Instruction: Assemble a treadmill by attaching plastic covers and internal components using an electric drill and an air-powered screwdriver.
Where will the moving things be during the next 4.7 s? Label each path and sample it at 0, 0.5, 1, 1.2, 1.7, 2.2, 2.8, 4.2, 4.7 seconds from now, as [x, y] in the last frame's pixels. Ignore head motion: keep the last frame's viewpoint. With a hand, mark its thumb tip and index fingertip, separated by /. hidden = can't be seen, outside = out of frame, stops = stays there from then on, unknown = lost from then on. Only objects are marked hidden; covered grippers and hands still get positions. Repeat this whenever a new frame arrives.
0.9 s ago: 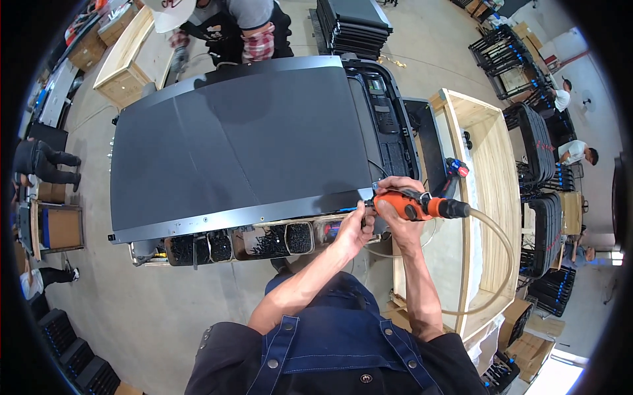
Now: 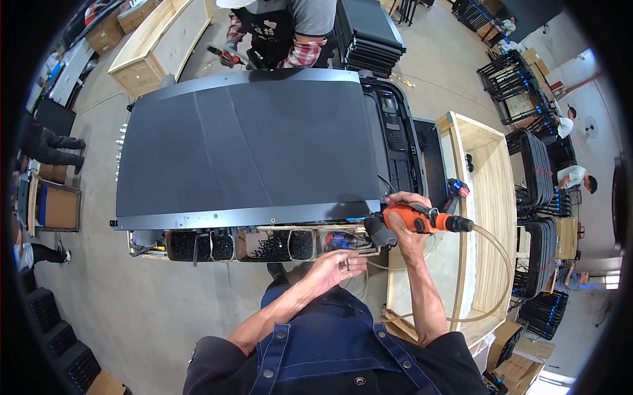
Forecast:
orange air-powered screwdriver: [419, 220] [417, 211] [425, 244] [416, 244] [354, 263] [286, 243] [281, 225] [197, 255] [164, 235]
handful of small dark screws: [345, 264] [340, 259] [335, 254] [328, 256] [293, 251] [289, 229] hidden [202, 241] [205, 238]
left hand: [347, 250]/[359, 252] [352, 250]/[360, 247] [330, 242]/[336, 239] [322, 241]/[329, 240] [290, 230]/[303, 233] [283, 224]/[295, 236] [266, 251]/[278, 250] [194, 230]/[202, 230] [199, 222]/[208, 226]
right hand: [388, 215]/[402, 198] [393, 211]/[404, 192] [421, 245]/[428, 221] [411, 244]/[419, 221] [334, 263]/[356, 239] [265, 235]/[269, 219] [260, 222]/[262, 204] [186, 253]/[200, 228] [160, 236]/[160, 215]

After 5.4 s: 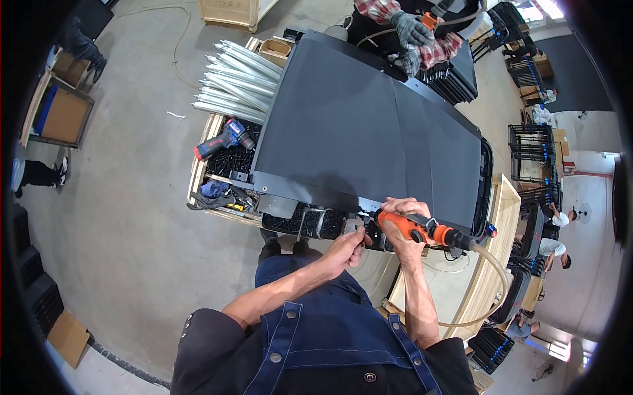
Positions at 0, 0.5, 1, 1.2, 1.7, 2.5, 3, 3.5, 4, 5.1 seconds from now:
orange air-powered screwdriver: [412, 228] [436, 233] [426, 237] [408, 232] [307, 206] [278, 184] [375, 261] [440, 300] [441, 261] hidden
handful of small dark screws: [358, 231] [350, 234] [333, 231] [315, 222] [276, 188] hidden hidden hidden hidden hidden
left hand: [360, 228]/[369, 241] [344, 232]/[352, 231] [323, 227]/[333, 226] [308, 220]/[317, 220] [272, 184]/[283, 190] [273, 213]/[281, 225] [289, 247]/[297, 240] [342, 235]/[343, 234] [330, 234]/[326, 234] [490, 253]/[486, 250]
right hand: [381, 217]/[400, 207] [416, 231]/[431, 207] [422, 237]/[430, 212] [404, 227]/[412, 204] [281, 202]/[301, 177] [251, 186]/[259, 164] [357, 251]/[385, 236] [444, 293]/[445, 296] [436, 254]/[440, 254] [496, 252]/[492, 248]

